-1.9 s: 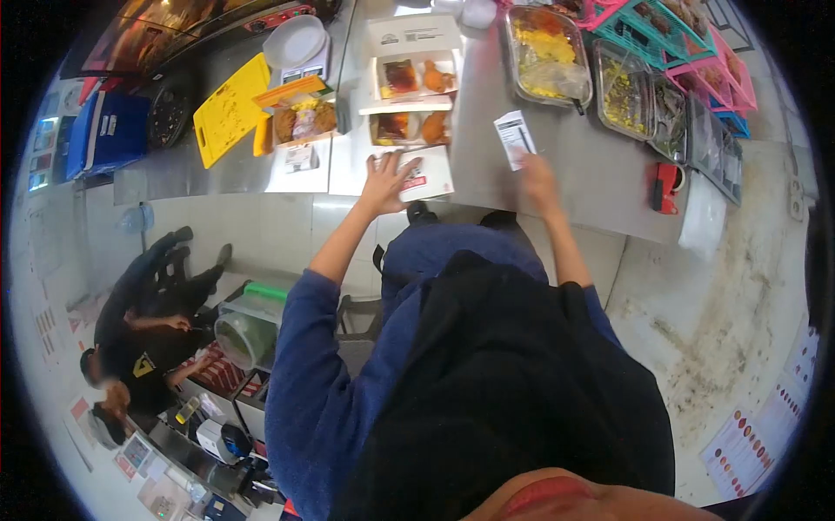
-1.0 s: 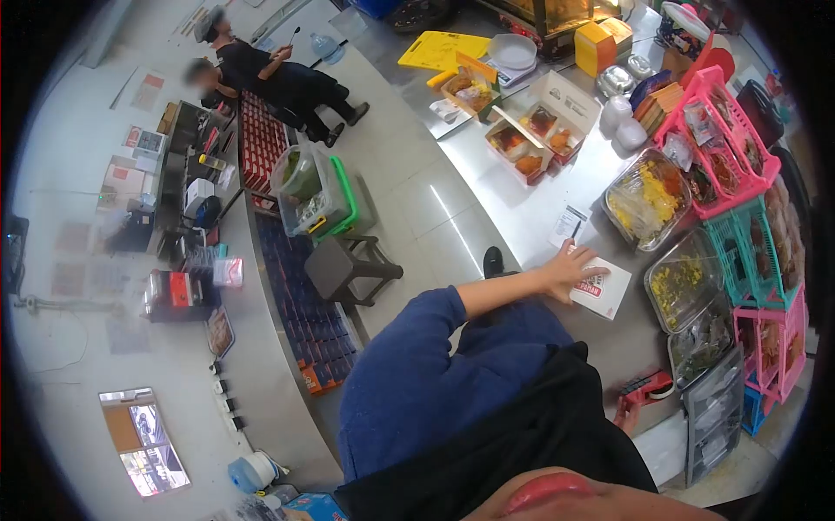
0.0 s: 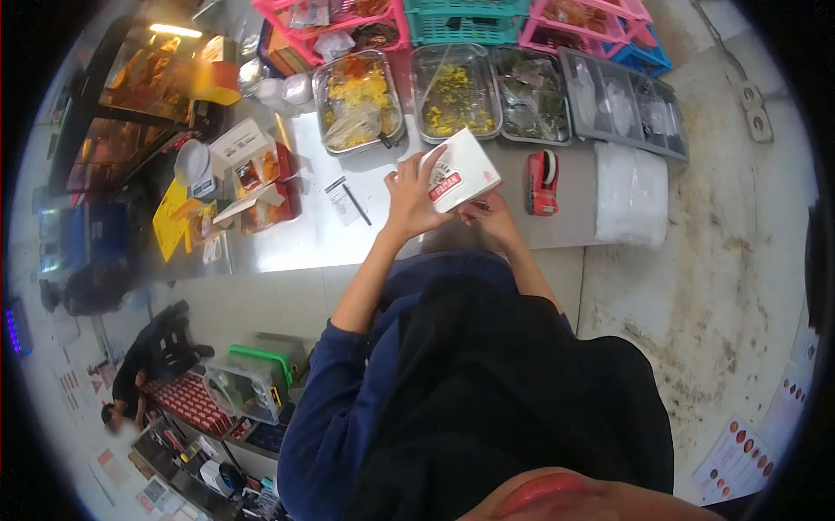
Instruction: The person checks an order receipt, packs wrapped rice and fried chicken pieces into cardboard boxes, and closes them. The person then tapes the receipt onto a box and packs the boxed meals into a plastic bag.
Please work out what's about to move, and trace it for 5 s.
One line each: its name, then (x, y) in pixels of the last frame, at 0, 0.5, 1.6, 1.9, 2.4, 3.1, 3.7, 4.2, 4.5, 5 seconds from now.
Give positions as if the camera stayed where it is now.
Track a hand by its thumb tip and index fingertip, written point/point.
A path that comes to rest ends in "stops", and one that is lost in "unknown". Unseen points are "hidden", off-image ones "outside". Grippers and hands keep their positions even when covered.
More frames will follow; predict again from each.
white and red cardboard meal box: (457, 172) (439, 211) (452, 210) stops
white and red cardboard meal box: (264, 207) (264, 207) (274, 213) (279, 216) (273, 215) (275, 213) (286, 205) (406, 207) (434, 201) (422, 214)
left hand: (456, 212)/(442, 149) (422, 241)/(438, 192) (235, 213)/(243, 222) (247, 227)/(249, 224) (271, 244)/(254, 210) (280, 237)/(258, 205) (295, 238)/(264, 196) (416, 231)/(419, 181) (421, 228)/(429, 178) (416, 209)/(395, 170)
right hand: (463, 204)/(465, 195) (548, 207)/(541, 208) (270, 178)/(290, 168) (280, 201)/(293, 178) (281, 234)/(254, 205) (293, 229)/(278, 206) (315, 224)/(318, 199) (539, 214)/(527, 214) (566, 204)/(563, 206) (541, 216)/(537, 216)

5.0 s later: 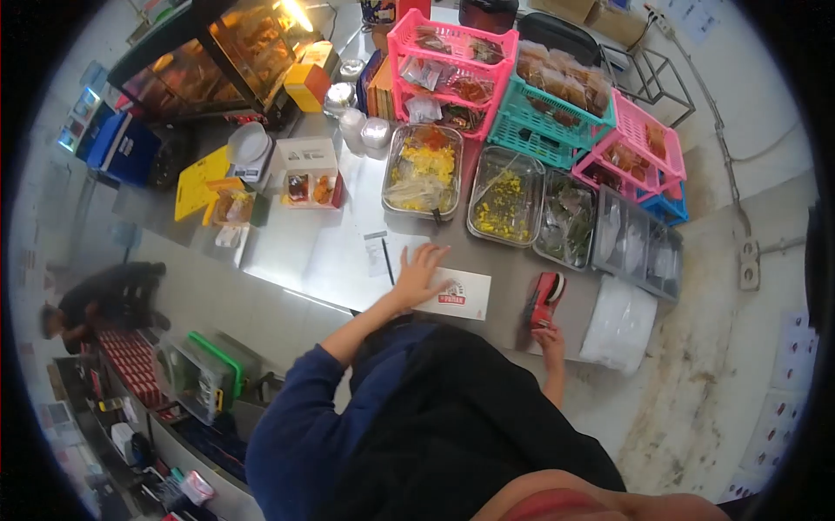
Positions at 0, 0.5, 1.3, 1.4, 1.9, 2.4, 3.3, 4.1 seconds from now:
white and red cardboard meal box: (311, 180) (305, 177) (337, 193) (337, 195) (327, 201) (332, 228) (335, 237) (479, 276)
left hand: (452, 287)/(448, 248) (347, 147)/(341, 128) (293, 174)/(290, 183) (293, 177)/(291, 185) (289, 210)/(290, 175) (293, 236)/(300, 215) (306, 255)/(303, 219) (462, 309)/(485, 263)
right hand: (544, 325)/(539, 324) (536, 330)/(531, 332) (333, 158)/(344, 159) (330, 164)/(347, 163) (300, 202)/(296, 161) (317, 232)/(300, 204) (316, 249)/(312, 263) (490, 313)/(495, 300)

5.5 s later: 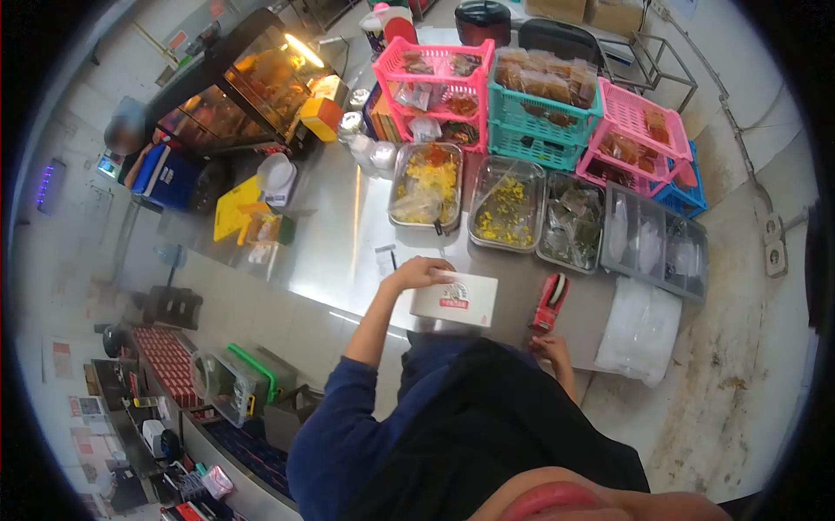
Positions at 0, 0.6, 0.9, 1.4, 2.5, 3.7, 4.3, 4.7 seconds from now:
white paper order receipt: (386, 260) (396, 248) (378, 230) (338, 243) (397, 275) (464, 259) (497, 268) (475, 301)
left hand: (449, 282)/(452, 272) (400, 249)/(379, 242) (382, 235)/(377, 233) (349, 251)/(356, 230) (404, 283)/(402, 229) (471, 282)/(443, 219) (494, 282)/(489, 220) (476, 265)/(476, 253)
right hand: (537, 338)/(535, 341) (549, 335)/(543, 334) (548, 314)/(547, 308) (328, 232)/(326, 226) (584, 306)/(596, 303) (539, 334)/(543, 332) (499, 309)/(484, 322) (468, 330)/(457, 336)

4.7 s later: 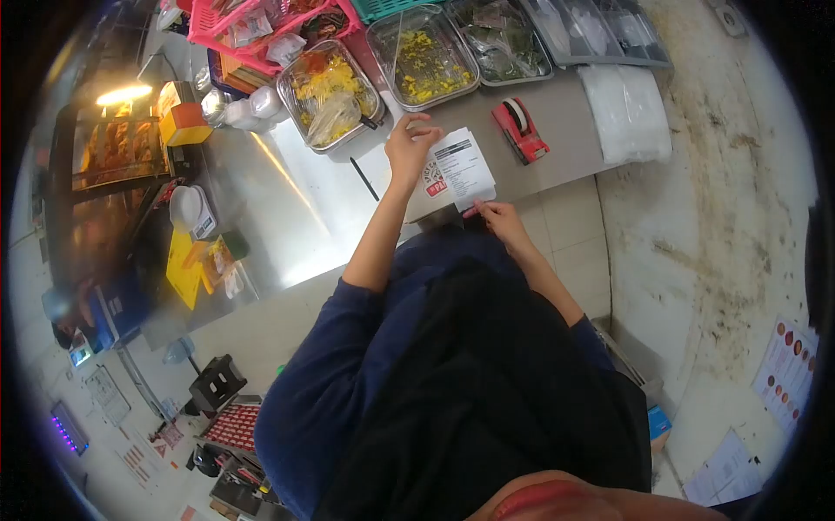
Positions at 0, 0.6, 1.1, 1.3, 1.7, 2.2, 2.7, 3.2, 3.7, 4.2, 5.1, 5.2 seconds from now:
white and red cardboard meal box: hidden hidden (448, 210) (444, 212) (458, 190) (478, 161) stops
white and red cardboard meal box: hidden hidden (443, 200) (440, 202) (454, 184) (474, 160) stops
clear plastic bag: hidden hidden hidden hidden hidden (631, 114) (642, 114) (757, 79) (724, 90) (734, 109) (691, 90) (675, 90)
left hand: (440, 132)/(429, 120) (421, 143)/(414, 132) (374, 173)/(406, 167) (379, 173)/(402, 166) (402, 169)/(415, 163) (379, 180)/(364, 173) (484, 116)/(465, 107) (658, 146)/(650, 130) (637, 73)/(619, 51) (674, 119)/(669, 110) (608, 64)/(609, 66) (595, 68)/(598, 71)
right hand: (477, 202)/(469, 215) (487, 194)/(491, 202) (469, 129)/(444, 152) (469, 130)/(442, 149) (498, 135)/(476, 157) (643, 154)/(641, 145) (649, 137)/(649, 130) unknown

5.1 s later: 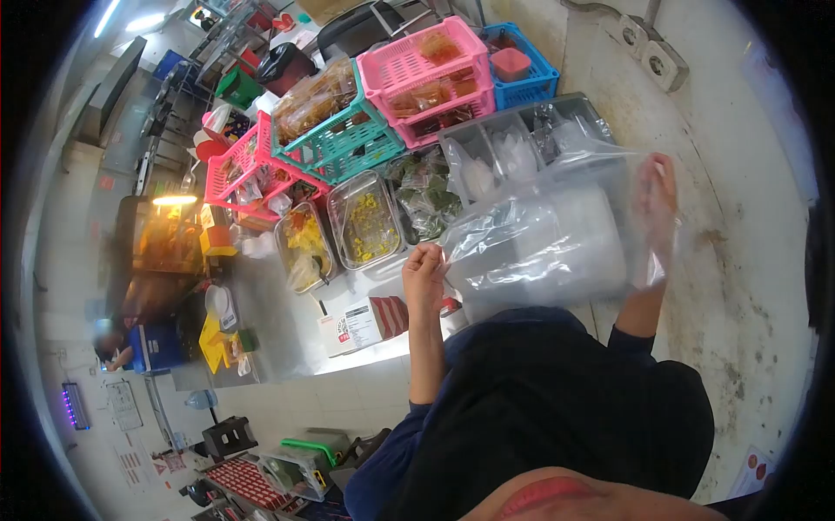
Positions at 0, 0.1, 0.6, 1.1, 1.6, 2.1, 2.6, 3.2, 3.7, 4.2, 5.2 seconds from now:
clear plastic bag: (548, 234) (539, 236) (486, 253) (470, 248) (440, 250) (454, 256) (444, 266) (380, 268) (316, 248) (277, 304) (305, 325)
left hand: (429, 247)/(436, 246) (423, 252)/(431, 252) (501, 260)/(499, 254) (440, 267)/(438, 254) (330, 301)/(332, 318) (369, 268)/(367, 255) (367, 301)/(352, 293) (308, 320)/(294, 307) (279, 301)/(260, 283) (245, 334)/(242, 311) (274, 361)/(273, 338)
right hand: (650, 165)/(648, 160) (624, 177)/(624, 173) (490, 274)/(504, 268) (511, 248)/(496, 215) (571, 191)/(562, 181) (536, 217)/(522, 181) (562, 209)/(546, 180) (501, 231)/(485, 207) (402, 208)/(366, 169) (294, 300)/(273, 284) (384, 298)/(381, 311)

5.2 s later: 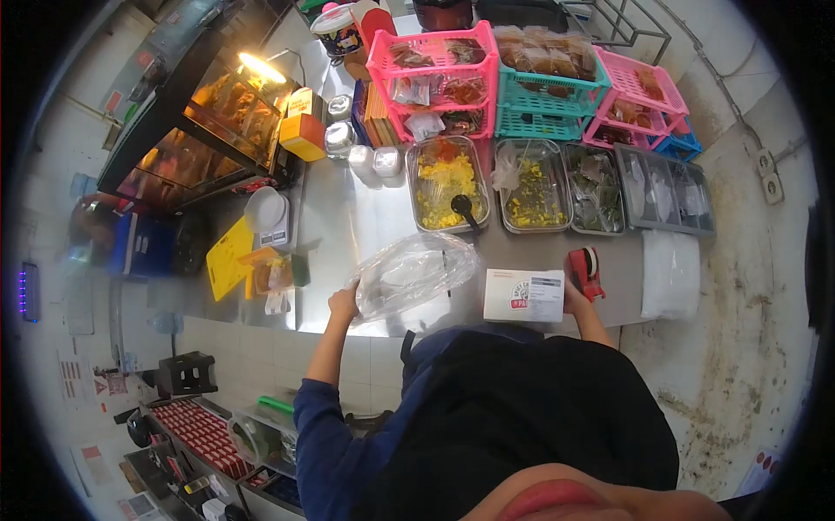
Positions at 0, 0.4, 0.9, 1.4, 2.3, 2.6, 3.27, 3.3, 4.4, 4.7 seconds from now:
white and red cardboard meal box: hidden hidden (532, 287) (526, 282) (457, 286) (431, 293) (425, 285) (422, 285) (374, 311) (373, 312)
white and red cardboard meal box: hidden hidden (528, 295) (527, 290) (465, 296) (440, 304) (426, 295) (423, 293) (382, 303) (380, 307)
white and red cardboard meal box: (523, 296) (523, 300) (524, 313) (530, 313) (481, 318) (462, 328) (439, 316) (437, 315) (391, 291) (390, 299)
clear plastic bag: (414, 274) (414, 275) (418, 278) (420, 280) (416, 276) (437, 268) (424, 280) (424, 279) (393, 280) (392, 284)
left hand: (350, 308)/(358, 278) (361, 315)/(359, 277) (361, 316)/(361, 275) (364, 313)/(363, 274) (365, 310)/(365, 277) (410, 326)/(410, 286) (379, 327)/(378, 299) (381, 327)/(380, 299) (372, 325)/(361, 294) (383, 332)/(361, 291)
right hand: (551, 269)/(534, 282) (548, 281)/(535, 290) (551, 292)/(537, 300) (553, 289)/(537, 297) (499, 278)/(486, 289) (473, 286)/(466, 298) (459, 280)/(452, 292) (456, 279)/(450, 291) (420, 279)/(415, 267) (428, 295)/(423, 280)

